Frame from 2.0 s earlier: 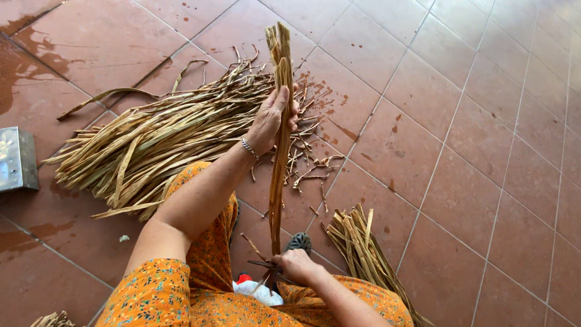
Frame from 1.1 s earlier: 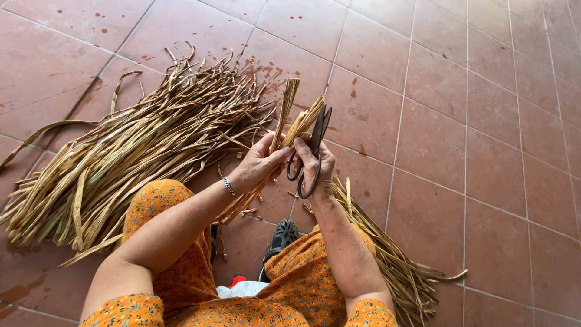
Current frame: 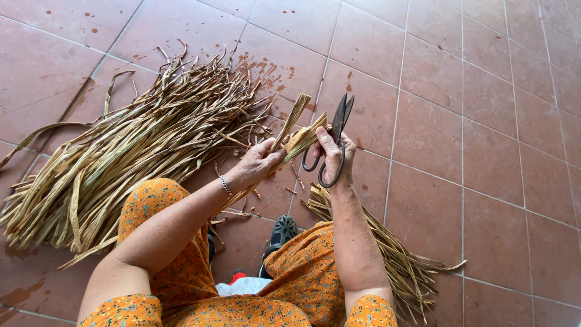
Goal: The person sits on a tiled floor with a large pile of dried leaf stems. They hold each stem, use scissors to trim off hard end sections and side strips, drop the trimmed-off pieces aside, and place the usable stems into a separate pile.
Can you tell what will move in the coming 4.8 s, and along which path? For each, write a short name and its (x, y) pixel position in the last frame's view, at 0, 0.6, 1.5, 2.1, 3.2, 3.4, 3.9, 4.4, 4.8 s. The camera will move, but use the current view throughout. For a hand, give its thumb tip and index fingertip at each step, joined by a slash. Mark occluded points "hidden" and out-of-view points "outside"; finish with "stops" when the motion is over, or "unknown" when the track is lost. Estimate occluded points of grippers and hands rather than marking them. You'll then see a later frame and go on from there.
dark metal scissors: (333, 141) (314, 145) (315, 146) (309, 149) (304, 153) (304, 150) (301, 141) (312, 138) (330, 142)
thick bunch of dried stems: (272, 162) (266, 157) (268, 164) (255, 154) (252, 156) (253, 154) (261, 156) (274, 164) (285, 168)
left hand: (283, 151)/(285, 155) (282, 146)/(277, 144) (279, 148)/(285, 152) (270, 135)/(270, 131) (272, 136)/(270, 132) (274, 137)/(274, 135) (272, 128)/(275, 128) (279, 144)/(291, 139) (281, 149)/(291, 136)
right hand: (322, 130)/(319, 132) (301, 136)/(300, 140) (303, 136)/(305, 127) (298, 138)/(296, 137) (301, 141)/(293, 149) (304, 138)/(295, 152) (288, 137)/(288, 132) (297, 128)/(295, 136) (314, 133)/(312, 136)

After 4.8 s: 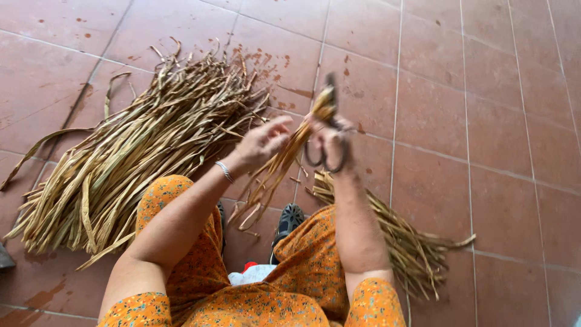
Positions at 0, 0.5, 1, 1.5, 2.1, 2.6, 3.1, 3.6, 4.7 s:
dark metal scissors: (330, 125) (528, 188) (345, 184) (341, 182) (347, 179) (306, 135) (275, 123) (279, 124) (273, 196)
thick bunch of dried stems: (286, 154) (517, 169) (380, 211) hidden hidden hidden hidden hidden hidden
thin bunch of dried stems: hidden hidden hidden hidden hidden (121, 154) (114, 123) (204, 93) (228, 126)
left hand: (282, 136)/(290, 123) (261, 135)/(266, 130) (235, 128)/(239, 127) (148, 104)/(153, 104) (143, 162)/(121, 145) (121, 156)/(117, 152) (130, 99)/(131, 109) (216, 86)/(223, 85) (213, 77)/(225, 74)
right hand: (312, 118)/(311, 121) (531, 161)/(527, 155) (341, 177)/(344, 177) (329, 174)/(334, 177) (335, 176)/(343, 174) (296, 140)/(300, 128) (270, 113)/(265, 123) (287, 107)/(266, 108) (253, 191)/(251, 183)

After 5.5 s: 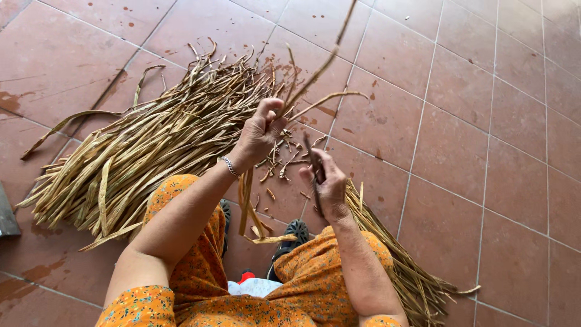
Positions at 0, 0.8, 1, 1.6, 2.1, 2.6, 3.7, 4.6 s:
dark metal scissors: (314, 173) (329, 163) (338, 159) (351, 156) (355, 158) (340, 159) (302, 168) (309, 230)
thin bunch of dried stems: (259, 141) (272, 154) (270, 152) (266, 150) (258, 145) (260, 148) (292, 141) (260, 133)
left hand: (286, 120)/(283, 107) (299, 143)/(306, 132) (298, 140)/(300, 130) (292, 141)/(293, 136) (284, 127)/(287, 127) (288, 135)/(290, 138) (305, 115)/(309, 95) (261, 99)/(266, 103)
right hand: (299, 169)/(313, 150) (323, 152)/(323, 148) (335, 150)/(327, 154) (352, 145)/(338, 143) (370, 150)/(342, 148) (343, 146)/(326, 147) (285, 161)/(286, 163) (277, 233)/(275, 227)

